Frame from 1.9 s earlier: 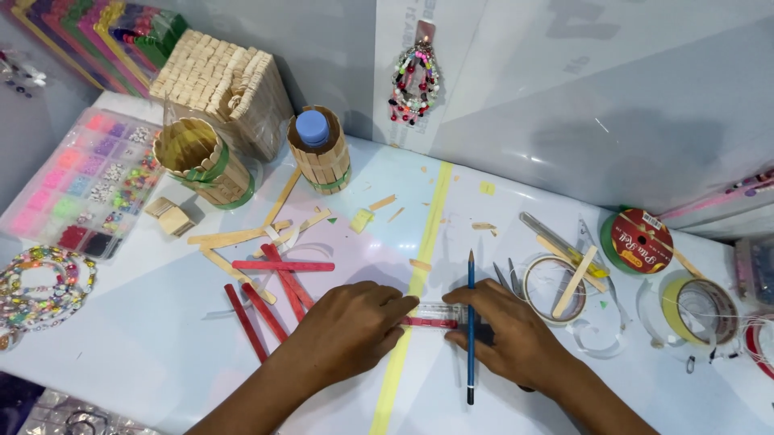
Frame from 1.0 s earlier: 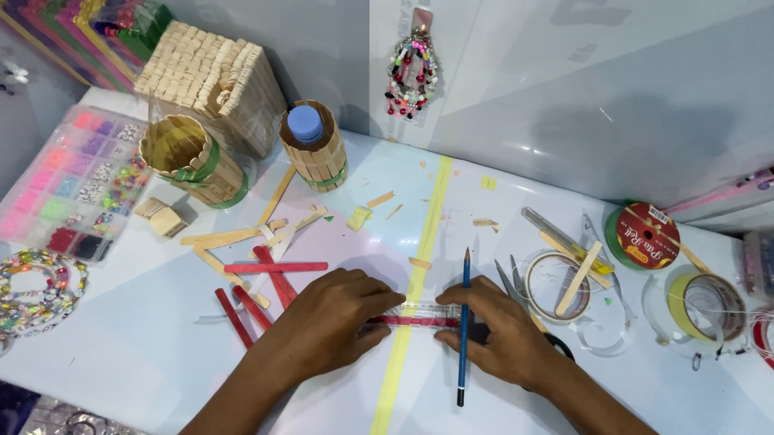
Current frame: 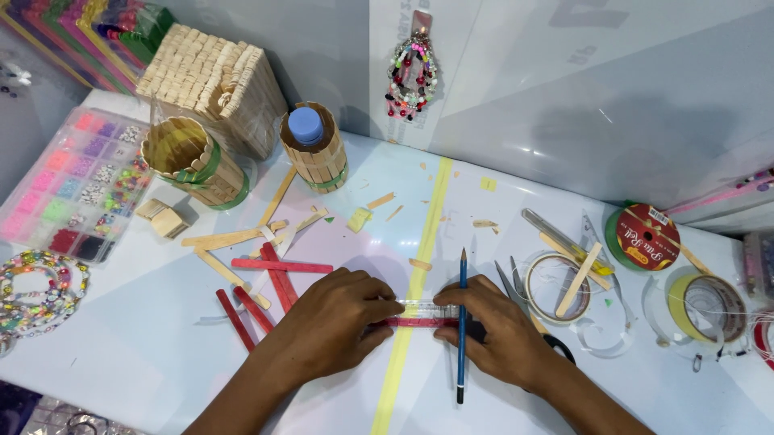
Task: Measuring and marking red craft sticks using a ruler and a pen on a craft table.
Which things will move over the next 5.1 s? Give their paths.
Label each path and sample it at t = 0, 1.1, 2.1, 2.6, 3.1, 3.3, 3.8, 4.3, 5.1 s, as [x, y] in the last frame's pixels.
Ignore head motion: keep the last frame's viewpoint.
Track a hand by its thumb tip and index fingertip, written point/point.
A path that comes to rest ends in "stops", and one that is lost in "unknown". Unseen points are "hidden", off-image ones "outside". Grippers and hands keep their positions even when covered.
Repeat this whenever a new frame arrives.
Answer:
blue pencil: [462, 325] [462, 328] [556, 291] [546, 288] [543, 286] [542, 287] [544, 288] [523, 298] [496, 302]
clear plastic ruler: [405, 313] [405, 313] [465, 221] [470, 220] [466, 216] [466, 216] [467, 221] [442, 258] [423, 295]
red craft stick: [415, 321] [415, 322] [440, 321] [442, 300] [441, 311] [444, 315] [423, 317] [429, 307] [425, 302]
left hand: [391, 329]/[402, 311] [389, 331]/[399, 315] [418, 316]/[425, 323] [424, 319]/[418, 277] [422, 332]/[415, 283] [423, 333]/[419, 289] [413, 314]/[419, 312] [427, 312]/[421, 304] [407, 313]/[421, 278]
right hand: [436, 335]/[437, 303] [436, 339]/[437, 305] [515, 291]/[539, 254] [508, 284]/[535, 255] [505, 283]/[531, 255] [504, 283]/[531, 255] [504, 285]/[531, 258] [491, 308]/[504, 272] [473, 315]/[472, 281]

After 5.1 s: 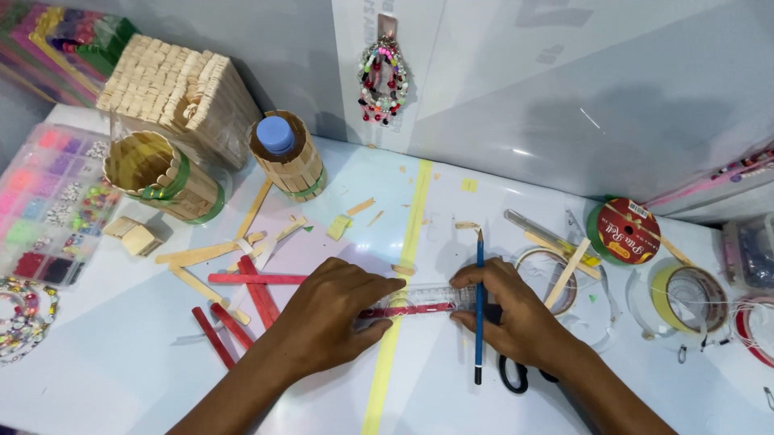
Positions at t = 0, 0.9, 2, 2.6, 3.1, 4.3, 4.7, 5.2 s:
blue pencil: [479, 306] [462, 308] [457, 310] [455, 312] [459, 308] [464, 277] [462, 296] [458, 303]
clear plastic ruler: [405, 302] [392, 304] [392, 303] [403, 301] [397, 302] [388, 304] stops
left hand: [389, 322]/[402, 286] [370, 328]/[386, 277] [369, 328]/[384, 315] [401, 312]/[401, 303] [400, 315]/[408, 310] [401, 312]/[408, 310] [401, 312]/[409, 309] [401, 312]/[402, 314]
right hand: [457, 320]/[455, 286] [437, 319]/[437, 289] [437, 315]/[434, 293] [437, 314]/[433, 297] [437, 316]/[437, 285] [427, 303]/[423, 305] [424, 309]/[417, 301] [423, 313]/[420, 310]

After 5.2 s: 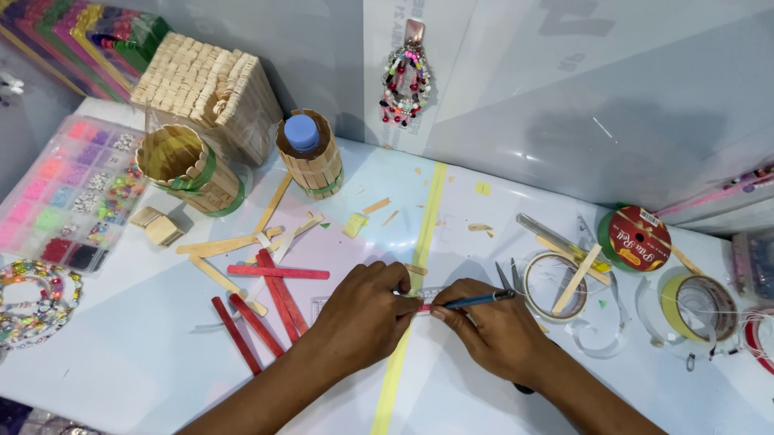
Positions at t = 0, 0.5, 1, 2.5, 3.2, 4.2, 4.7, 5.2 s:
blue pencil: [473, 301] [478, 290] [479, 282] [485, 311] [505, 308] [540, 275] [533, 279] [528, 277]
clear plastic ruler: [403, 300] [401, 301] [402, 301] [411, 299] [415, 284] [451, 219] [452, 221] [444, 221]
red craft stick: [423, 308] [423, 307] [424, 308] [426, 306] [421, 308] [424, 316] [433, 290] [419, 298]
left hand: [415, 309]/[415, 311] [415, 311]/[425, 306] [413, 309]/[421, 309] [414, 310]/[420, 299] [412, 322]/[408, 236] [397, 315]/[396, 308] [401, 299]/[417, 285] [385, 308]/[402, 291]
right hand: [439, 309]/[434, 307] [440, 306]/[433, 299] [442, 304]/[437, 300] [460, 329]/[479, 305] [478, 319]/[502, 298] [505, 273]/[540, 264] [500, 274]/[532, 266] [497, 275]/[528, 265]

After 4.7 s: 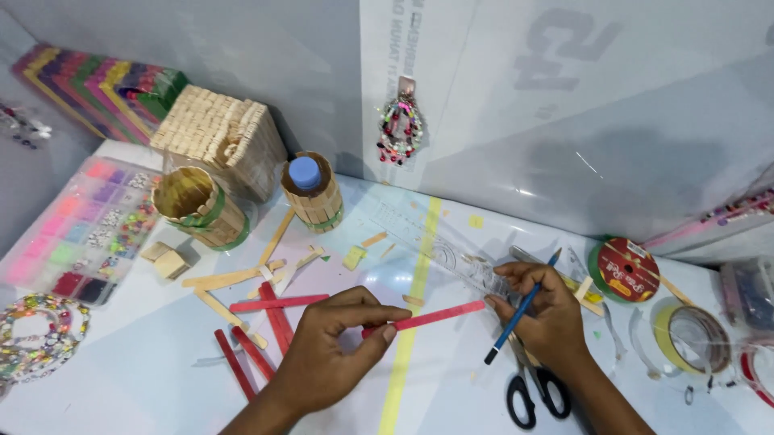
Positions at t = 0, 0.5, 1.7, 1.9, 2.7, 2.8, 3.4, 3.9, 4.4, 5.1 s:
blue pencil: [524, 307] [520, 306] [523, 303] [525, 305] [509, 326] [502, 334] [485, 338] stops
clear plastic ruler: [445, 251] [438, 252] [442, 246] [447, 253] [425, 295] [422, 307] [412, 319] stops
red craft stick: [426, 319] [411, 326] [428, 333] [433, 339] [433, 326] [431, 326] stops
left hand: [395, 327]/[410, 314] [379, 336]/[395, 320] [407, 339]/[420, 328] [411, 344]/[425, 337] [411, 325]/[410, 311] [412, 328]/[410, 297] [399, 341]/[401, 310] stops
right hand: [493, 303]/[522, 295] [490, 304]/[519, 294] [490, 298]/[524, 293] [494, 301]/[525, 293] [482, 329]/[510, 319] [474, 339]/[503, 328] [458, 340]/[480, 333] stops

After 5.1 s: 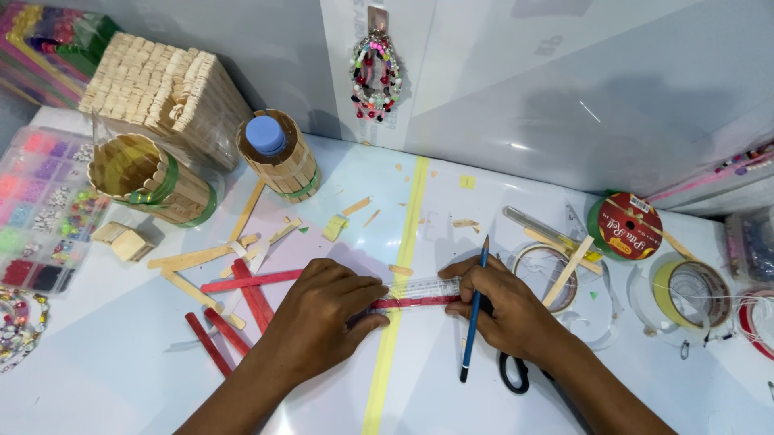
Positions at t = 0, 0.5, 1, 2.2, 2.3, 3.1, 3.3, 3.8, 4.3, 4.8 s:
blue pencil: [475, 308] [476, 309] [477, 309] [473, 312] [473, 313] [506, 264] [474, 255] [461, 259] [456, 273] [449, 274]
clear plastic ruler: [397, 294] [397, 294] [399, 294] [392, 296] [392, 296] [383, 302] stops
left hand: [387, 323]/[386, 291] [387, 322]/[386, 291] [396, 321]/[398, 301] [393, 315]/[391, 313] [397, 316]/[390, 313] [405, 308]/[398, 307] [402, 306]/[393, 315] stops
right hand: [449, 310]/[469, 304] [449, 310]/[467, 304] [450, 312]/[468, 306] [448, 312]/[456, 301] [448, 314]/[456, 301] [447, 281]/[431, 279] [427, 291]/[430, 308] [417, 295]/[409, 298] [415, 301]/[408, 295] [417, 301]/[415, 297]

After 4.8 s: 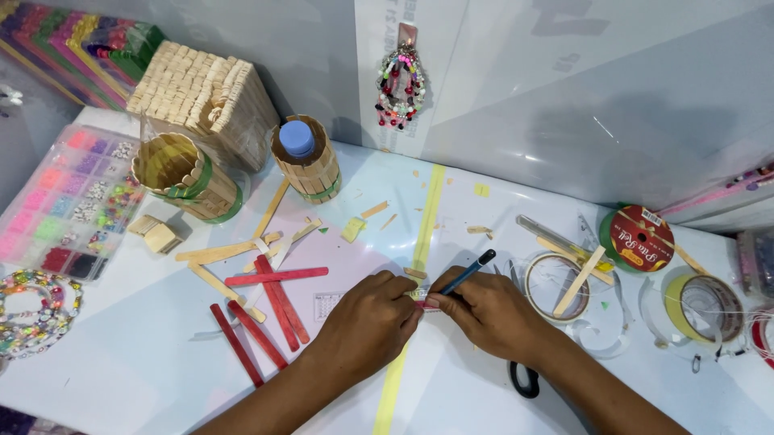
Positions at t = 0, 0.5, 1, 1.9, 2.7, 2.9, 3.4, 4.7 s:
blue pencil: [464, 275] [474, 272] [471, 267] [479, 283] [503, 331] [503, 332] [496, 333] [491, 334]
left hand: [417, 305]/[409, 312] [416, 304]/[407, 316] [417, 304]/[408, 316] [417, 304]/[406, 312] [401, 316]/[409, 263] [398, 317]/[408, 265] [392, 316]/[404, 262] [382, 314]/[389, 321]
right hand: [433, 301]/[430, 297] [432, 303]/[427, 302] [433, 302]/[429, 296] [450, 288]/[433, 281] [459, 317]/[459, 284] [456, 316]/[457, 283] [450, 318]/[452, 284] [447, 316]/[448, 290]

